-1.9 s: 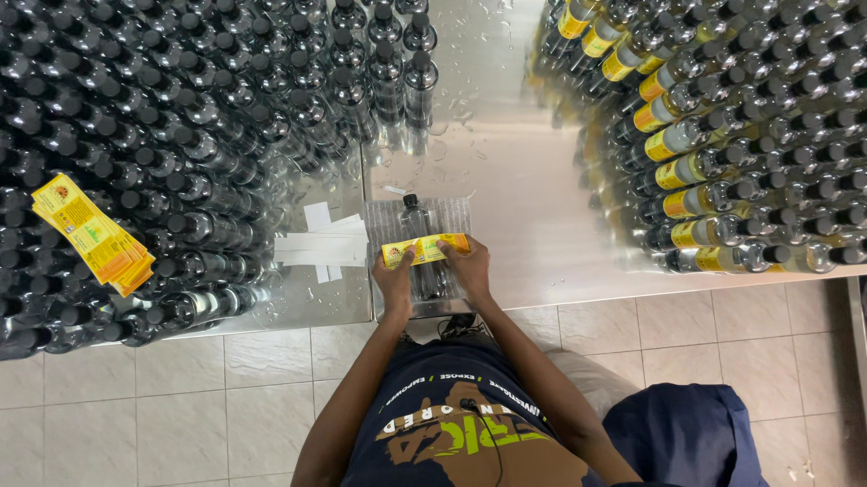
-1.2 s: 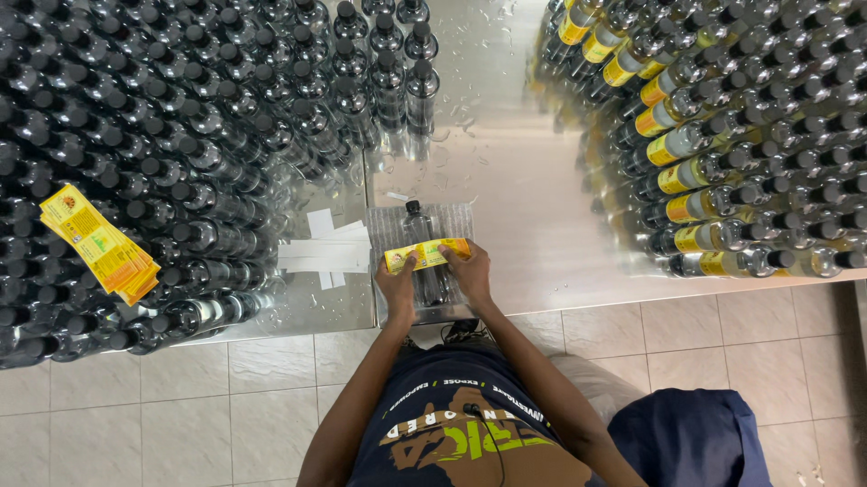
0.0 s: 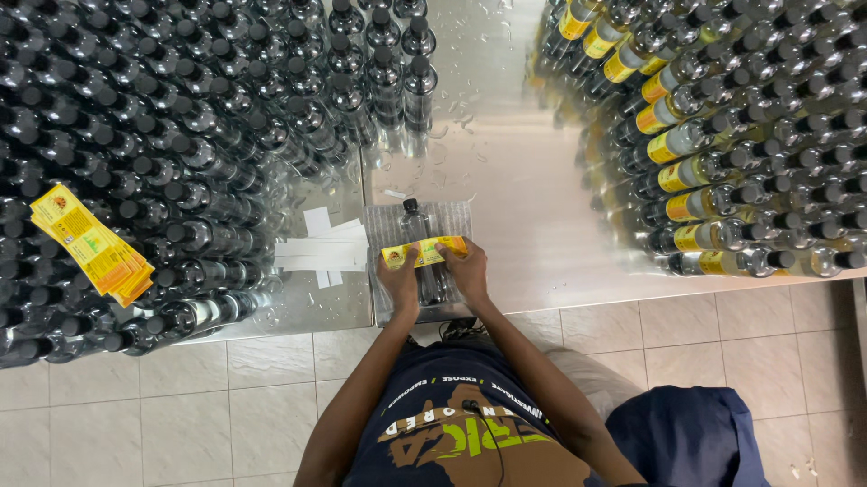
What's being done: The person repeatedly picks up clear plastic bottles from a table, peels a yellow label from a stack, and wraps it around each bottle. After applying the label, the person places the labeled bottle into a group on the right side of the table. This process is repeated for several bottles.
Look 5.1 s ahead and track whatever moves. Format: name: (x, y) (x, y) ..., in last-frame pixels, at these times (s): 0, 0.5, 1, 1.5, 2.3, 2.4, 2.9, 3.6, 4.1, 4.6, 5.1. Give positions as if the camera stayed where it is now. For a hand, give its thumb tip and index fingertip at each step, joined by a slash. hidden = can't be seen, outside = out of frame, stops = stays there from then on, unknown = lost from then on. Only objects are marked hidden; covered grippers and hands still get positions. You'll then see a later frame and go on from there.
clear plastic bottle with black cap: (423, 252) (425, 252) (424, 253) (419, 258) (433, 284) (438, 283) (423, 271) (408, 252) (436, 261) (405, 255) (421, 254)
yellow label: (424, 252) (427, 251) (428, 252) (424, 255) (443, 276) (462, 283) (439, 293) (424, 258) (416, 275) (411, 265) (429, 261)
left hand: (424, 243)/(405, 254) (431, 263)/(395, 255) (429, 273)/(376, 247) (359, 254)/(380, 245) (423, 213)/(432, 205) (426, 211)/(435, 207) (417, 214)/(421, 214) (394, 208)/(386, 215) (353, 197)/(384, 198) (375, 209)/(409, 208) (390, 213)/(432, 213)
right hand: (431, 247)/(443, 245) (432, 249)/(444, 244) (429, 278)/(477, 247) (428, 295)/(470, 261) (460, 226)/(450, 189) (455, 222)/(443, 183) (430, 240)/(430, 192) (409, 261)/(437, 214) (477, 295)/(446, 306) (426, 312)/(426, 309) (427, 316)/(462, 257)

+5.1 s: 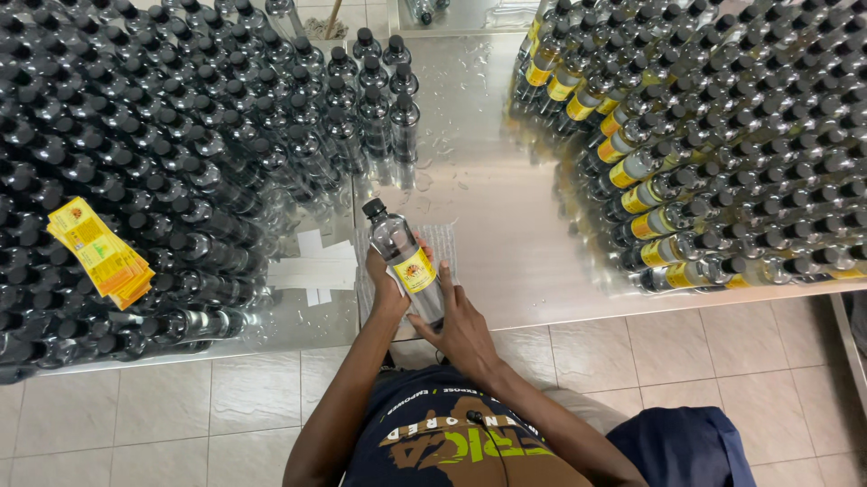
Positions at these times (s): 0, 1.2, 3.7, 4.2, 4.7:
clear plastic bottle with black cap: (408, 265) (576, 277) hidden hidden hidden
yellow label: (415, 272) (571, 289) hidden hidden hidden
left hand: (380, 232)/(418, 232) (555, 318)/(551, 268) (137, 264)/(94, 260) (110, 259)/(81, 259) (115, 263)/(75, 260)
right hand: (411, 318)/(444, 264) (547, 314)/(570, 290) unknown

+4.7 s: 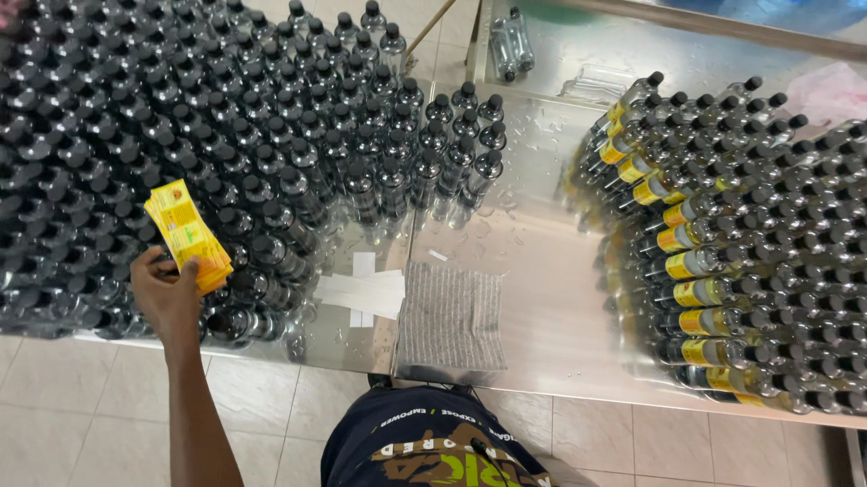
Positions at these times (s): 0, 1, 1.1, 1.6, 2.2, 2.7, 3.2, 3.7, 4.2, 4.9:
clear plastic bottle with black cap: (480, 177) (485, 239) (470, 281) (456, 312) stops
yellow label: (187, 235) (341, 270) (389, 279) (471, 289) (493, 312) (496, 297) (483, 304) (488, 327) (472, 311) (501, 322)
left hand: (193, 260)/(159, 250) (321, 306)/(322, 300) (363, 312)/(364, 304) (454, 323)/(449, 305) (470, 292)/(476, 289) (482, 296)/(484, 297) (481, 302)/(481, 304) (489, 311)/(492, 308) (452, 292)/(456, 288) (475, 327)/(480, 326)

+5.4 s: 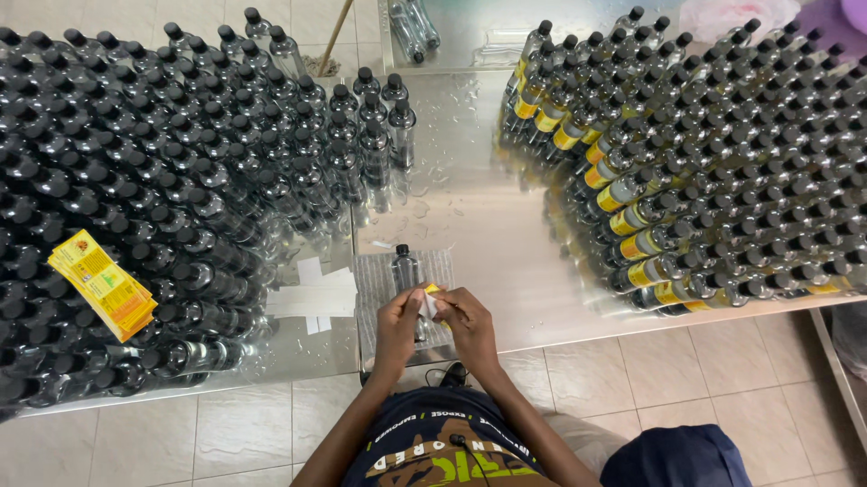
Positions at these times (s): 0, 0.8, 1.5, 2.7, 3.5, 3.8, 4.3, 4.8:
yellow label: (432, 298) (488, 269) (411, 272) (412, 296) stops
white label backing strip: (429, 308) (314, 294) stops
left hand: (421, 290)/(432, 281) (288, 291)/(266, 287) (412, 279)/(409, 276) (402, 293)/(397, 303) stops
right hand: (438, 301)/(432, 295) (501, 277)/(493, 270) (419, 292)/(416, 268) (418, 293)/(424, 298) stops

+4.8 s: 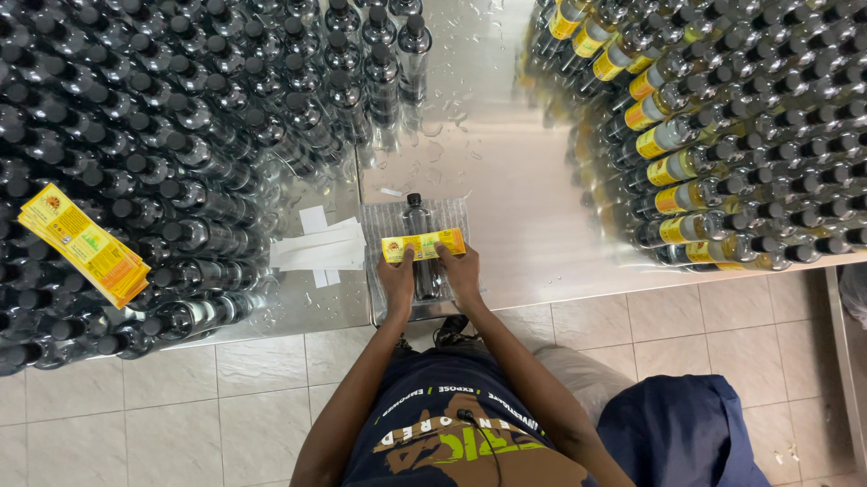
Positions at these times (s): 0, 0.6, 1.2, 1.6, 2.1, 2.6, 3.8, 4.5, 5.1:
clear plastic bottle with black cap: (423, 246) (422, 247) (419, 248) (407, 286) (445, 289) (430, 256) (428, 246) (425, 237) (434, 232)
yellow label: (423, 246) (424, 247) (427, 247) (427, 285) (455, 311) hidden (403, 265) (432, 246) (441, 240)
left hand: (415, 246)/(408, 249) (433, 269)/(404, 254) (379, 250)/(399, 242) (379, 217)/(391, 188) (437, 220)/(440, 207) (420, 208)/(416, 197) (402, 201)/(430, 198) (388, 197)/(426, 196) (389, 198)/(411, 194)
right hand: (430, 243)/(439, 243) (431, 262)/(445, 247) (430, 288)/(440, 266) (463, 285)/(442, 294) (449, 257)/(446, 208) (422, 255)/(437, 202) (471, 282)/(432, 290) (426, 304)/(453, 248) (433, 293)/(470, 239)

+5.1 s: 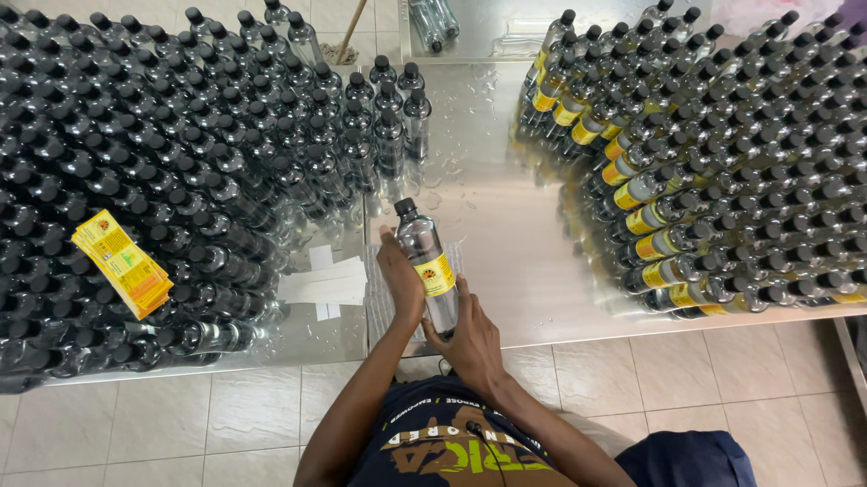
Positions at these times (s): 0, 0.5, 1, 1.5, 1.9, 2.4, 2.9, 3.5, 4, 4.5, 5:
clear plastic bottle with black cap: (428, 266) (504, 262) (609, 326) (574, 220) (586, 159) hidden hidden hidden hidden hidden hidden
yellow label: (435, 275) (502, 277) (602, 329) (569, 226) (580, 164) hidden hidden hidden hidden hidden hidden
clear plastic bottle with black cap: (416, 124) (416, 124) (416, 124) (416, 124) (416, 124) (416, 124) (457, 155) (419, 284) stops
yellow label: hidden hidden hidden hidden hidden hidden (118, 255) (119, 265) (369, 251) (448, 269) (454, 286)
left hand: (390, 235)/(410, 234) (508, 304)/(484, 247) (534, 356)/(541, 316) (466, 349)/(464, 325) (384, 375)/(378, 362) (263, 365)/(270, 354) (170, 297)/(144, 271) (124, 299)/(117, 291) (334, 285)/(324, 270) (417, 276)/(402, 256) (431, 282)/(423, 271)
right hand: (426, 324)/(462, 276) (484, 321)/(502, 287) (576, 329)/(607, 321) (551, 232)/(576, 220) (550, 199)/(571, 186) (430, 160)/(448, 135) (441, 179)/(468, 173) (406, 289)/(435, 284) (400, 291)/(414, 255) (441, 297)/(444, 264) (430, 299)/(439, 270)

